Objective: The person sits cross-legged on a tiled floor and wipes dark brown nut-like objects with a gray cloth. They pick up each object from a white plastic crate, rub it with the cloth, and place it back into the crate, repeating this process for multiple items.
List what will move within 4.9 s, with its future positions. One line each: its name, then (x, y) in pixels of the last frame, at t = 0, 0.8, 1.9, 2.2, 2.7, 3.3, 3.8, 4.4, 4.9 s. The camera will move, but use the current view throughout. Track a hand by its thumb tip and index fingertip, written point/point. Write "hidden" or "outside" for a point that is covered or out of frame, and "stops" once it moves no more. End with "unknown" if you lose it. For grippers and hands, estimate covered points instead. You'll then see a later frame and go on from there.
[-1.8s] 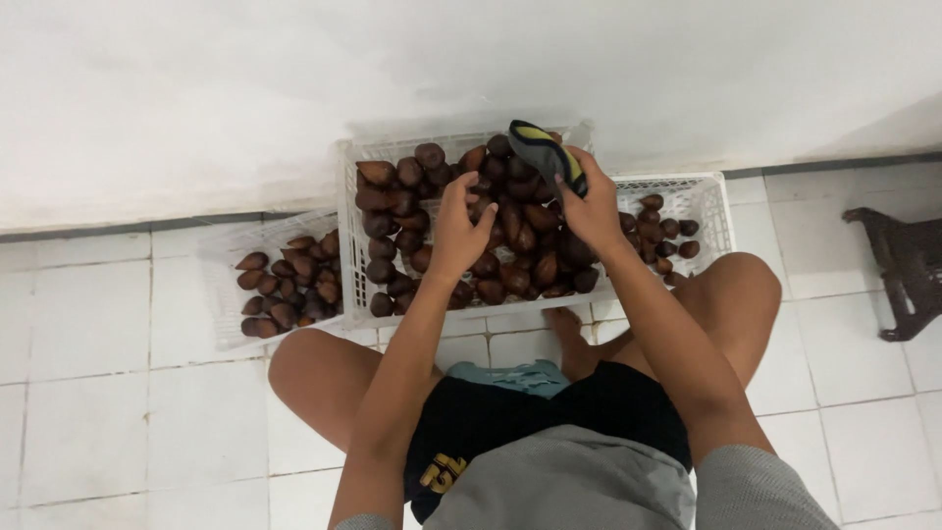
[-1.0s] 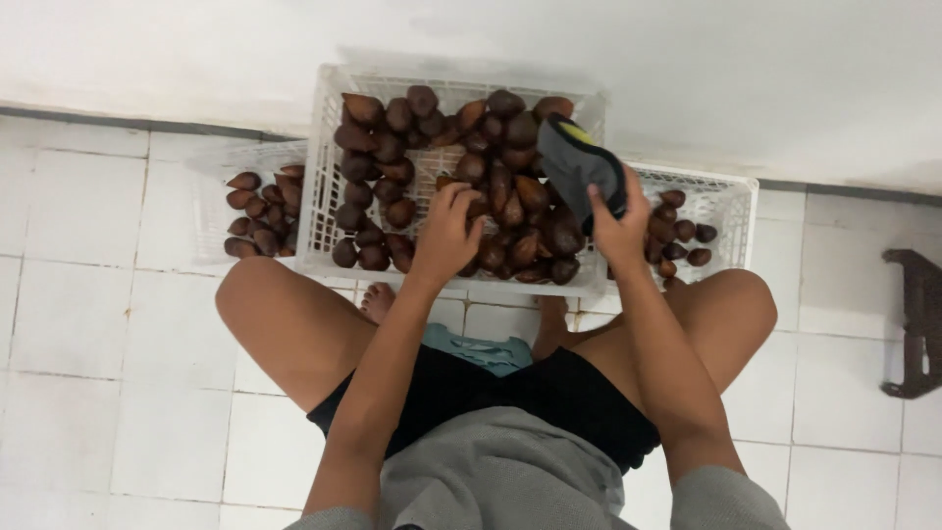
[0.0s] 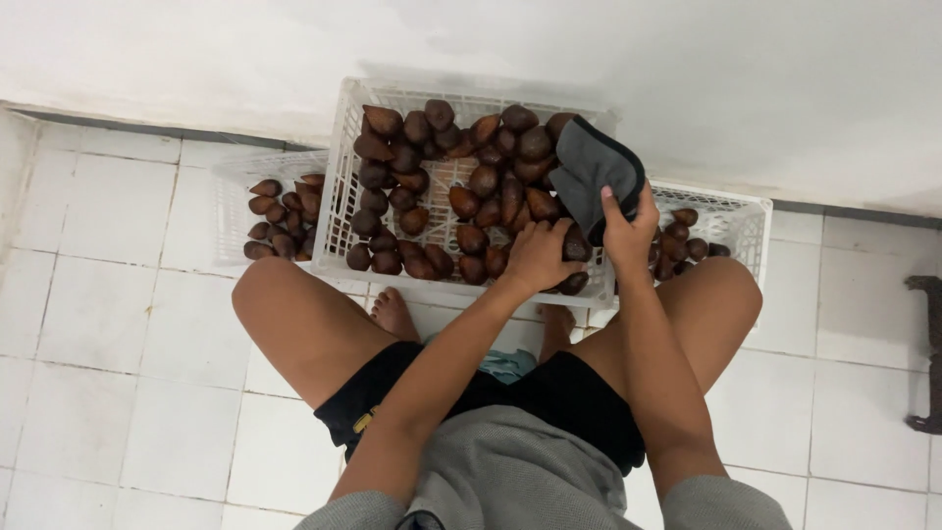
gray and yellow-green cloth: (596, 174) (492, 199) (511, 189) (463, 211) (503, 204) (475, 199) (503, 199) (475, 204) (511, 203)
dark brown salak fruit: hidden (484, 233) (479, 219) (463, 240) (473, 209) (465, 224) (487, 209) (472, 232) (499, 217)
left hand: (586, 264)/(568, 221) (502, 231)/(497, 181) (468, 207)/(485, 195) (450, 205)/(466, 193) (481, 222)/(470, 183) (470, 216)/(467, 177) (493, 227)/(477, 181) (480, 237)/(473, 193) (503, 234)/(512, 213)
right hand: (608, 188)/(620, 169) (487, 229)/(497, 179) (530, 174)/(516, 179) (485, 281)/(468, 207) (515, 194)/(505, 194) (470, 229)/(473, 183) (519, 187)/(507, 185) (472, 231)/(481, 185) (524, 190)/(509, 203)

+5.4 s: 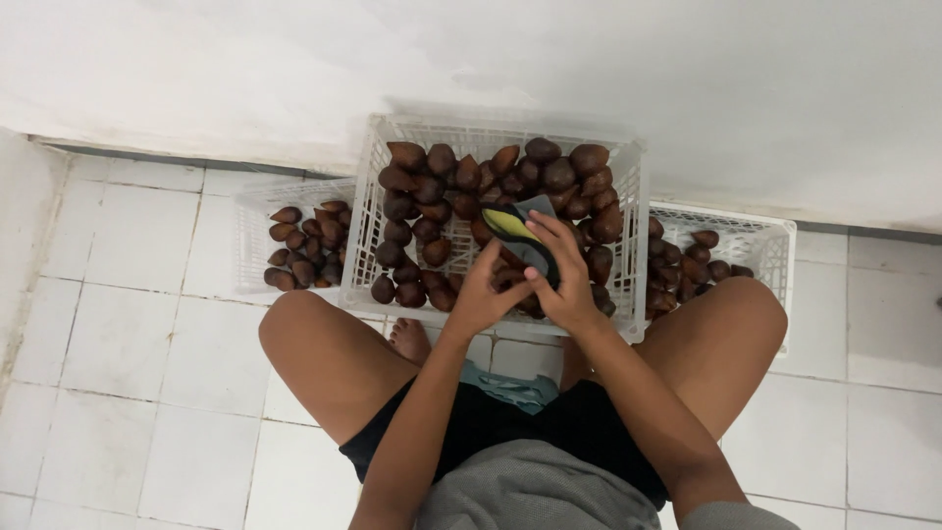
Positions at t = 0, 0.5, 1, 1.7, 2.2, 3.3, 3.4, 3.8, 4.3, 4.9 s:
gray and yellow-green cloth: (523, 236) (541, 232) (531, 234) (526, 232) (532, 236) (508, 246) (514, 238) (506, 247) (536, 236) (525, 237)
dark brown salak fruit: (509, 264) (501, 240) (506, 249) (492, 240) (504, 245) (488, 259) (498, 259) (495, 267) (524, 254) (519, 266)
left hand: (536, 281)/(522, 230) (509, 255)/(488, 217) (521, 265)/(501, 227) (510, 255)/(479, 221) (519, 261)/(488, 228) (508, 267)/(490, 226) (526, 268)/(501, 233) (523, 272)/(506, 233) (537, 273)/(519, 237) (536, 283)/(522, 244)
right hand: (525, 264)/(527, 220) (560, 247)/(553, 229) (549, 243)/(533, 237) (534, 249)/(534, 214) (551, 233)/(536, 226) (512, 273)/(516, 229) (527, 257)/(527, 220) (511, 269)/(514, 231) (556, 221)/(545, 229) (539, 248)/(529, 232)

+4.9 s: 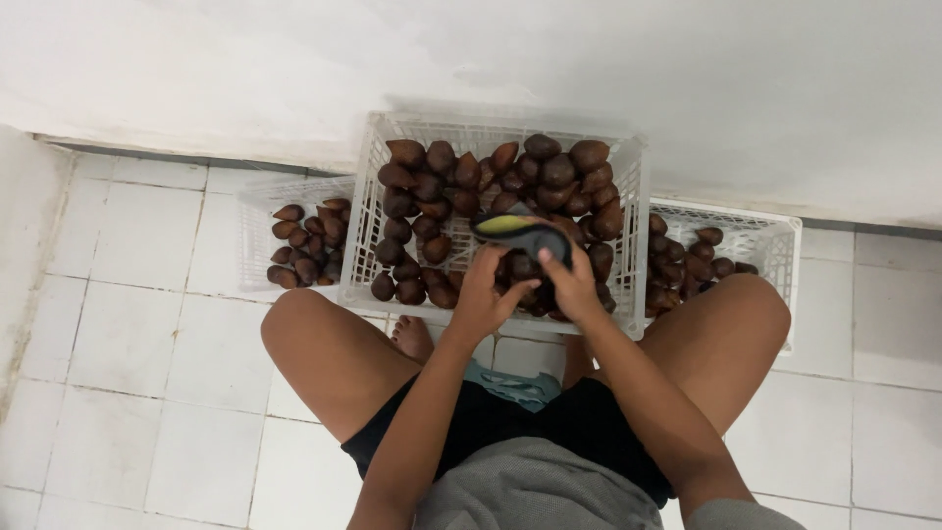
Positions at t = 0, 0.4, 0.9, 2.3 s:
gray and yellow-green cloth: (525, 234) (537, 232) (547, 226) (534, 240)
dark brown salak fruit: (520, 264) (533, 253) (514, 241) (536, 263)
left hand: (537, 280)/(522, 241) (540, 274)/(512, 229) (524, 261)/(491, 232) (526, 275)/(545, 248)
right hand: (539, 246)/(529, 229) (562, 217)/(540, 227) (565, 225)/(562, 225) (555, 225)/(551, 229)

